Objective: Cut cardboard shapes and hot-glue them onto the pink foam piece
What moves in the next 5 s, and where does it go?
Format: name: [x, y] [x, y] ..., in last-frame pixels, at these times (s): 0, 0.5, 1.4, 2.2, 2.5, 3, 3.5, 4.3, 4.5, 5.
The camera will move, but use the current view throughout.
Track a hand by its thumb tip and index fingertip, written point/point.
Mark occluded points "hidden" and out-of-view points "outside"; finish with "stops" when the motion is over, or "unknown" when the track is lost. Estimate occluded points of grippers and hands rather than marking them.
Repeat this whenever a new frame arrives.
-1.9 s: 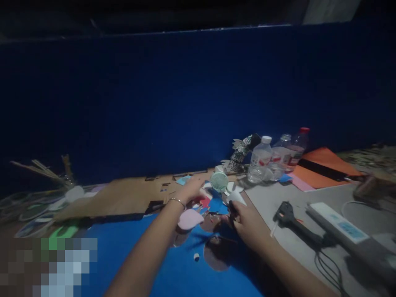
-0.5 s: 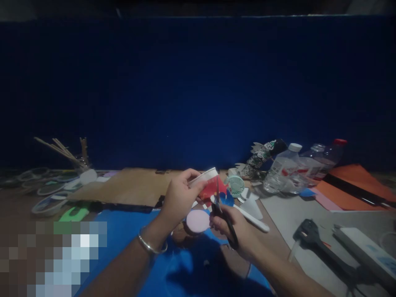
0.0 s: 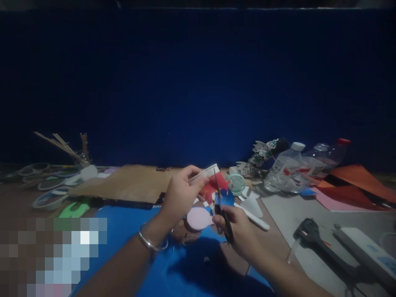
black-handled scissors: [222, 210] [226, 207] [229, 206] [233, 205] [234, 203] [232, 203] [231, 205] [226, 211] [222, 218] [224, 213]
red and white paper cup piece: [212, 181] [215, 177] [217, 182] [220, 183] [221, 184] [219, 182] [218, 178] [204, 179] [201, 184] [216, 173]
left hand: [210, 178]/[206, 178] [218, 185]/[213, 179] [217, 188]/[218, 189] [219, 189]/[219, 191] [219, 190]/[217, 194] [218, 188]/[217, 189] [208, 182]/[204, 172] [197, 170]/[196, 166] [196, 170]/[194, 165] [210, 179]/[212, 185]
right hand: [211, 214]/[219, 226] [212, 208]/[222, 224] [217, 210]/[217, 216] [223, 209]/[219, 213] [226, 206]/[223, 214] [223, 210]/[223, 216] [222, 210]/[229, 222] [214, 221]/[233, 227] [212, 230]/[229, 235] [221, 220]/[225, 237]

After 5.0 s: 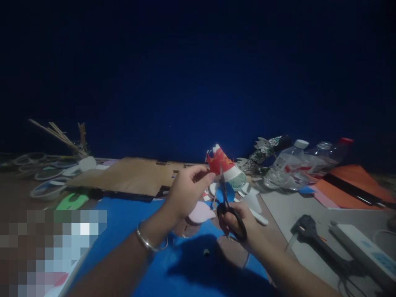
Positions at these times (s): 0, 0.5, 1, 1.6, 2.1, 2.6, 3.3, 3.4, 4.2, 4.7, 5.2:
black-handled scissors: [227, 207] [231, 205] [230, 207] [229, 206] [236, 188] [252, 185] [232, 206] stops
red and white paper cup piece: [223, 166] [229, 171] [228, 171] [224, 171] [215, 207] stops
left hand: [214, 173]/[215, 179] [223, 183]/[223, 190] [219, 183]/[220, 188] [211, 181]/[212, 185] [214, 187]/[213, 193] [226, 193]/[224, 201] [230, 188]/[231, 194] [230, 187]/[231, 194] [229, 188]/[227, 198] [226, 188]/[226, 194] [223, 184]/[223, 189]
right hand: [225, 214]/[227, 230] [225, 211]/[225, 221] [221, 215]/[228, 222] [219, 214]/[236, 221] [220, 193]/[221, 198] [233, 190]/[236, 196] [228, 214]/[224, 220] [225, 212]/[222, 219] [218, 214]/[221, 218] [220, 212]/[222, 219] [218, 213]/[225, 222]

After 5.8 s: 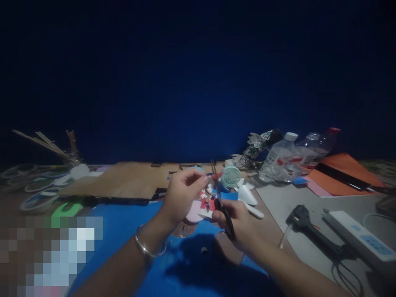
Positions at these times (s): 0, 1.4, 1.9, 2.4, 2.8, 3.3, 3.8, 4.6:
black-handled scissors: [220, 205] [221, 204] [221, 203] [220, 203] [219, 203] [218, 203] [218, 204] [239, 214]
small white paper circle: [210, 177] [211, 177] [209, 176] [207, 176] [206, 175] [203, 174] [203, 173] [208, 189]
left hand: [209, 177]/[209, 183] [211, 180]/[211, 182] [208, 177]/[208, 180] [205, 176]/[205, 178] [205, 174]/[205, 177] [202, 172]/[203, 175] [202, 171]/[202, 174] [210, 187]/[211, 188]
right hand: [209, 212]/[216, 219] [211, 210]/[219, 218] [210, 211]/[219, 220] [208, 212]/[218, 221] [207, 211]/[217, 220] [208, 213]/[215, 221] [207, 214]/[216, 222] [240, 224]/[242, 210]

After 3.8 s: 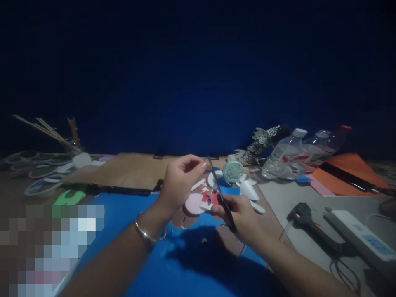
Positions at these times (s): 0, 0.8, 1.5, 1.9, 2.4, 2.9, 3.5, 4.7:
black-handled scissors: [221, 197] [242, 208] [245, 231] [249, 233] [240, 226] hidden hidden [238, 230]
small white paper circle: [207, 166] [213, 182] [198, 246] stops
white pen with blue cap: hidden [165, 208] [165, 208] [165, 208] [174, 197] hidden hidden hidden
left hand: [207, 163]/[207, 167] [216, 180]/[216, 181] [197, 249]/[202, 247] [198, 246]/[203, 243] [177, 200]/[183, 186] [164, 176]/[165, 171] [163, 174]/[161, 173] [200, 229]/[203, 208]
right hand: [210, 207]/[218, 215] [241, 217]/[244, 205] [262, 238]/[250, 218] [263, 228]/[258, 224] [252, 224]/[244, 218] [203, 209]/[198, 210] [169, 190]/[170, 184] unknown

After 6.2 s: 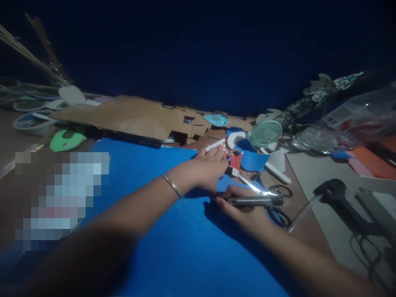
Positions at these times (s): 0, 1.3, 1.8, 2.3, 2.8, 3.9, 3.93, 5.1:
silver and black marker: [251, 200] [254, 202] [253, 201] [254, 202] [256, 202] [290, 190] [290, 190] [267, 199]
black marker cap: [228, 171] [229, 171] [229, 171] [229, 171] [229, 171] [225, 166] [226, 165] [216, 178]
left hand: [216, 192]/[225, 168] [219, 193]/[224, 168] [218, 193]/[225, 168] [218, 194]/[226, 167] [219, 195]/[226, 169] [225, 193]/[227, 165] [227, 191]/[226, 165] [216, 194]/[213, 183]
right hand: [217, 198]/[223, 206] [220, 199]/[226, 206] [218, 198]/[225, 207] [219, 198]/[226, 206] [221, 197]/[226, 206] [273, 173]/[263, 183] [273, 172]/[263, 183] [243, 188]/[246, 199]

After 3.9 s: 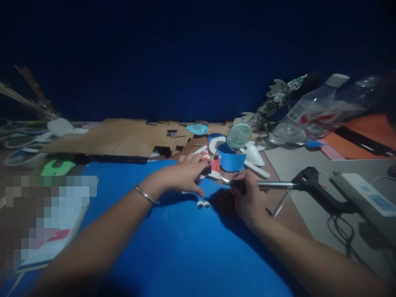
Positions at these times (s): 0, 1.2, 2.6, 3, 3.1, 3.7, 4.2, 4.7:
black-handled scissors: [226, 181] [226, 181] [226, 181] [226, 181] [226, 181] [226, 181] [226, 181] [241, 192]
silver and black marker: [261, 186] [265, 206] [277, 188] [307, 242] [313, 262] [184, 94] [191, 145] [180, 140]
black marker cap: [207, 171] [199, 184] [210, 176] [229, 214] [228, 223] [163, 133] [164, 148] [164, 162]
left hand: [208, 195]/[208, 170] [199, 200]/[196, 189] [214, 189]/[210, 182] [232, 231]/[221, 218] [233, 240]/[219, 228] [170, 133]/[165, 139] [184, 158]/[176, 160] [148, 151]/[157, 136]
right hand: [244, 172]/[238, 183] [218, 190]/[223, 200] [232, 177]/[230, 179] [244, 214]/[225, 191] [244, 227]/[225, 201] [211, 208]/[209, 193] [209, 208]/[202, 204] [262, 207]/[247, 192]

